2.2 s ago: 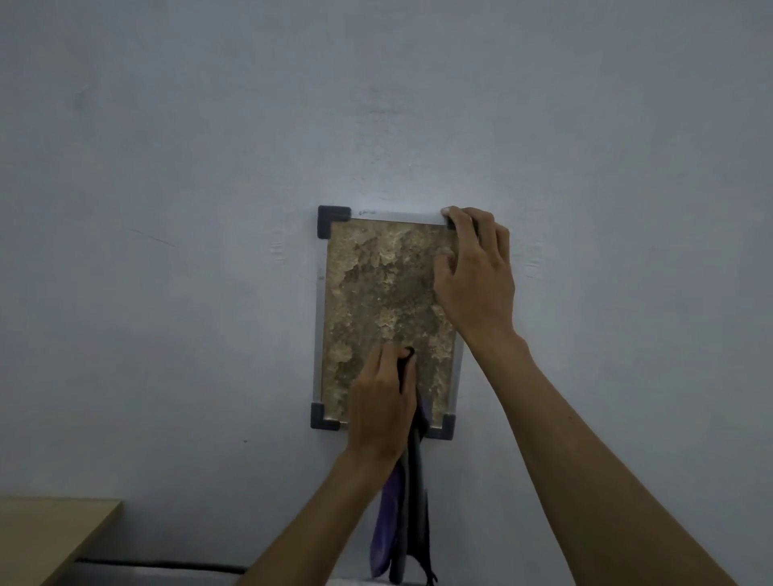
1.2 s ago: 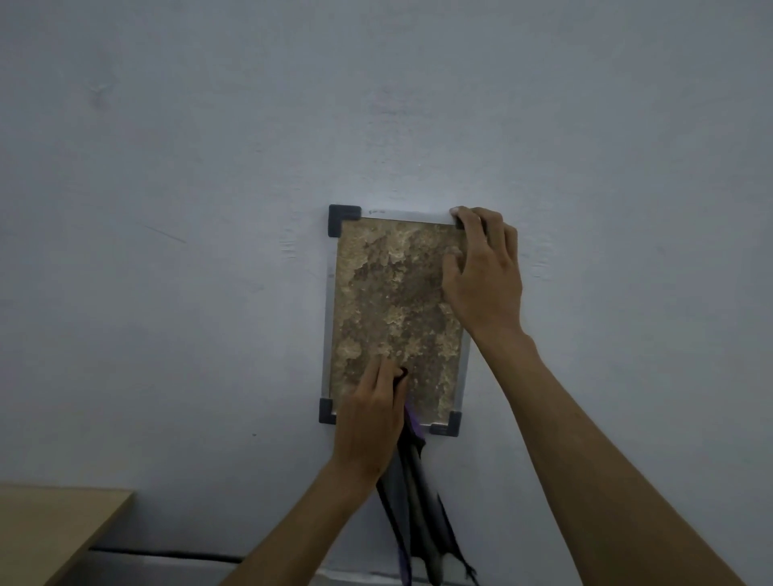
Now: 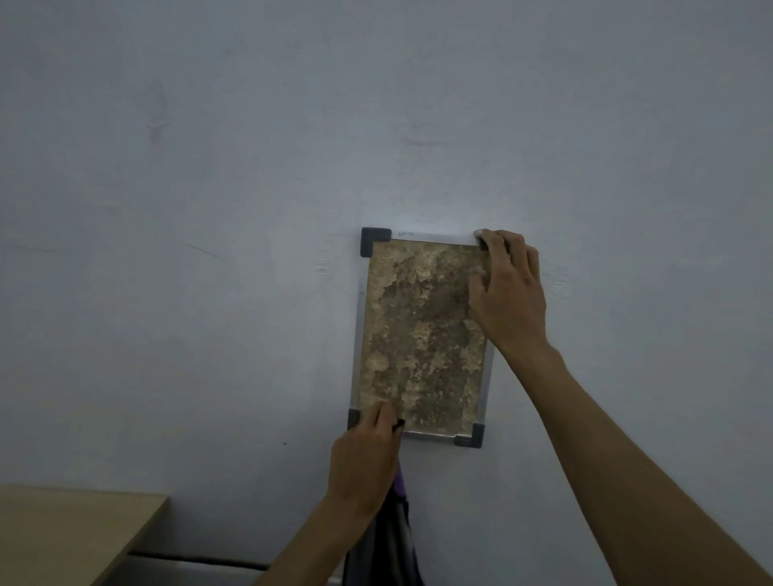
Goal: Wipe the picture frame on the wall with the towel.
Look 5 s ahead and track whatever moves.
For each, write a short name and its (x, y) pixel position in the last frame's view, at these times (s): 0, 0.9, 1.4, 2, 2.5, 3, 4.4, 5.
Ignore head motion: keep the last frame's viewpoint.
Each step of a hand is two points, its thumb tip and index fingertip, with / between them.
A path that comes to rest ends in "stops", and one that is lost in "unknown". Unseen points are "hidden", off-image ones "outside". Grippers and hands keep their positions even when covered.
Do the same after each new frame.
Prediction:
purple and black towel: (389, 522) (404, 522) (389, 542) outside (467, 512) (429, 450) (438, 568) (354, 517)
left hand: (398, 430)/(390, 432) (412, 365)/(404, 373) (424, 398)/(428, 376) (424, 452)/(437, 431) (366, 346)/(360, 336) (368, 330)/(364, 319) (363, 400)/(353, 387) (358, 402)/(353, 399)
right hand: (481, 274)/(482, 235) (400, 405)/(402, 394) (412, 407)/(417, 385) (434, 445)/(424, 429) (451, 369)/(447, 354) (419, 343)/(413, 329) (439, 435)/(441, 426) (368, 426)/(371, 412)

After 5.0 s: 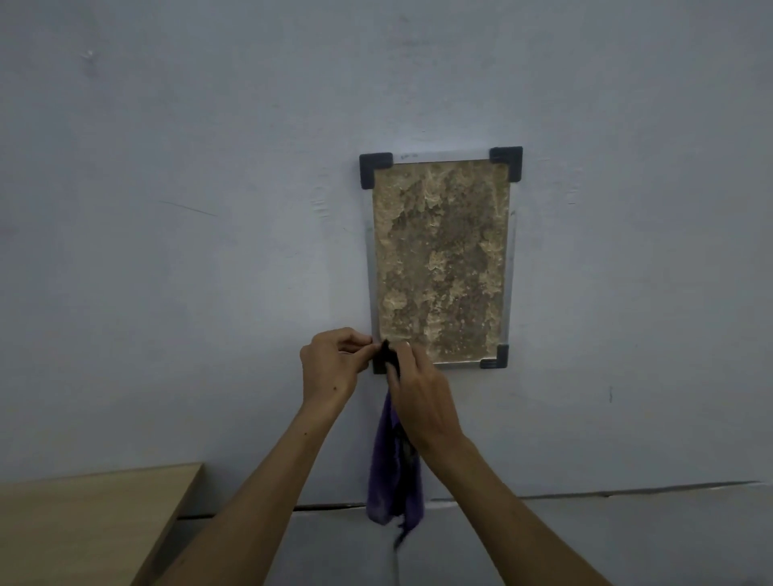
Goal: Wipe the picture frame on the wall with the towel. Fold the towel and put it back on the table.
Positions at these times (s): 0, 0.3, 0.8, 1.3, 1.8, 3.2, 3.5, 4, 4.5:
purple and black towel: (394, 449) (412, 477) (457, 460) (524, 445) (513, 323) (449, 306) (396, 301) (418, 376) (397, 451)
left hand: (380, 343)/(374, 341) (379, 344)/(376, 343) (379, 344)/(376, 343) (378, 345)/(376, 343) (374, 311)/(358, 296) (372, 187)/(366, 145) (355, 177)/(364, 146) (356, 196)/(362, 146) (362, 206)/(358, 145)
right hand: (392, 365)/(394, 351) (391, 384)/(390, 368) (475, 381)/(469, 365) (508, 331)/(505, 311) (519, 190)/(519, 181) (411, 167)/(410, 158) (376, 178)/(377, 166) (381, 265)/(384, 263) (388, 359)/(393, 356)

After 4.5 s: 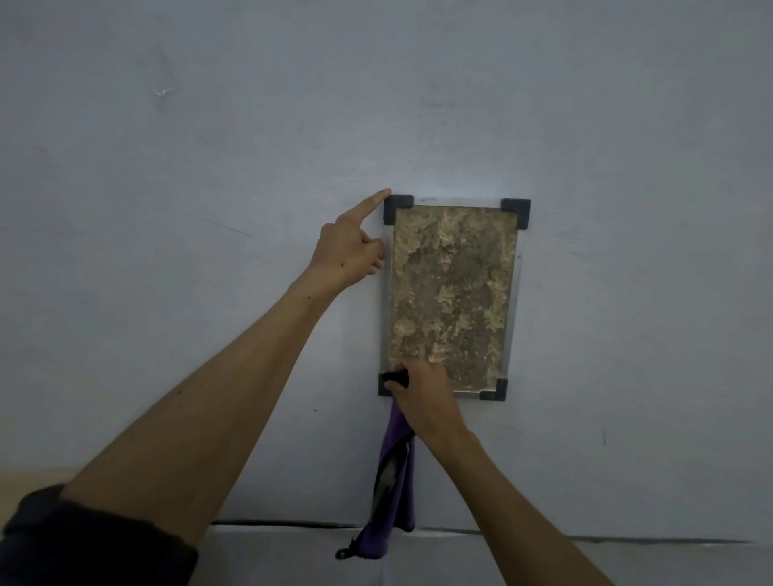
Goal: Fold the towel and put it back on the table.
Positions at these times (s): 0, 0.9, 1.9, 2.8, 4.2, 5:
purple and black towel: (394, 471) (450, 456) (426, 456) (387, 451) (412, 480) (414, 512)
left hand: (383, 240)/(384, 187) (463, 368)/(461, 365) (403, 337)/(405, 326) (405, 343)/(395, 323) (373, 409)/(381, 386) (400, 471)/(392, 465)
right hand: (392, 382)/(397, 379) (436, 329)/(439, 336) (454, 353)/(458, 339) (446, 350)/(438, 371) (417, 378)/(418, 374) (441, 414)/(446, 407)

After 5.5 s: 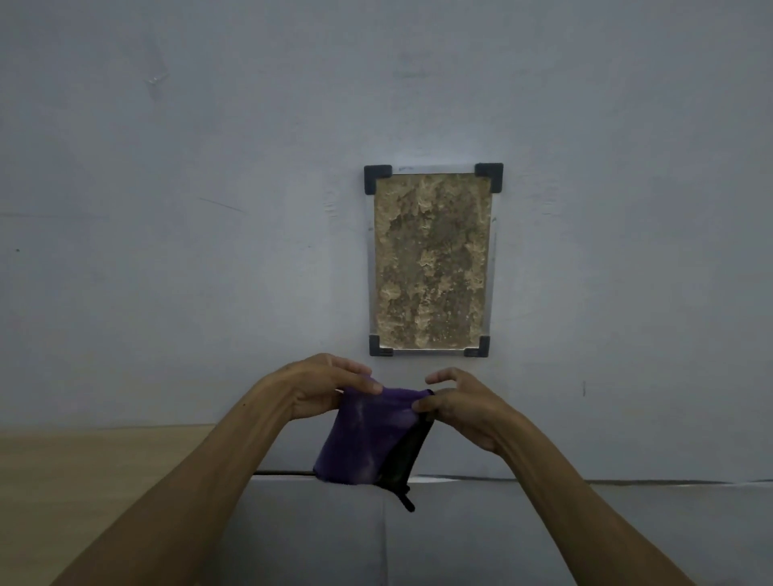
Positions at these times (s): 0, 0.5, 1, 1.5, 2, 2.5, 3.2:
purple and black towel: (374, 437) (362, 416) (343, 411) (324, 425) (264, 407) (173, 380) (151, 437)
left hand: (380, 391)/(377, 377) (360, 384)/(356, 363) (321, 360)/(320, 370) (313, 368)/(307, 390) (253, 408)/(250, 395) (149, 400)/(150, 382) (179, 436)/(177, 422)
right hand: (413, 412)/(423, 383) (409, 387)/(402, 368) (371, 372)/(373, 375) (352, 381)/(350, 392) (291, 403)/(295, 405) (204, 382)/(206, 379) (207, 450)/(198, 430)

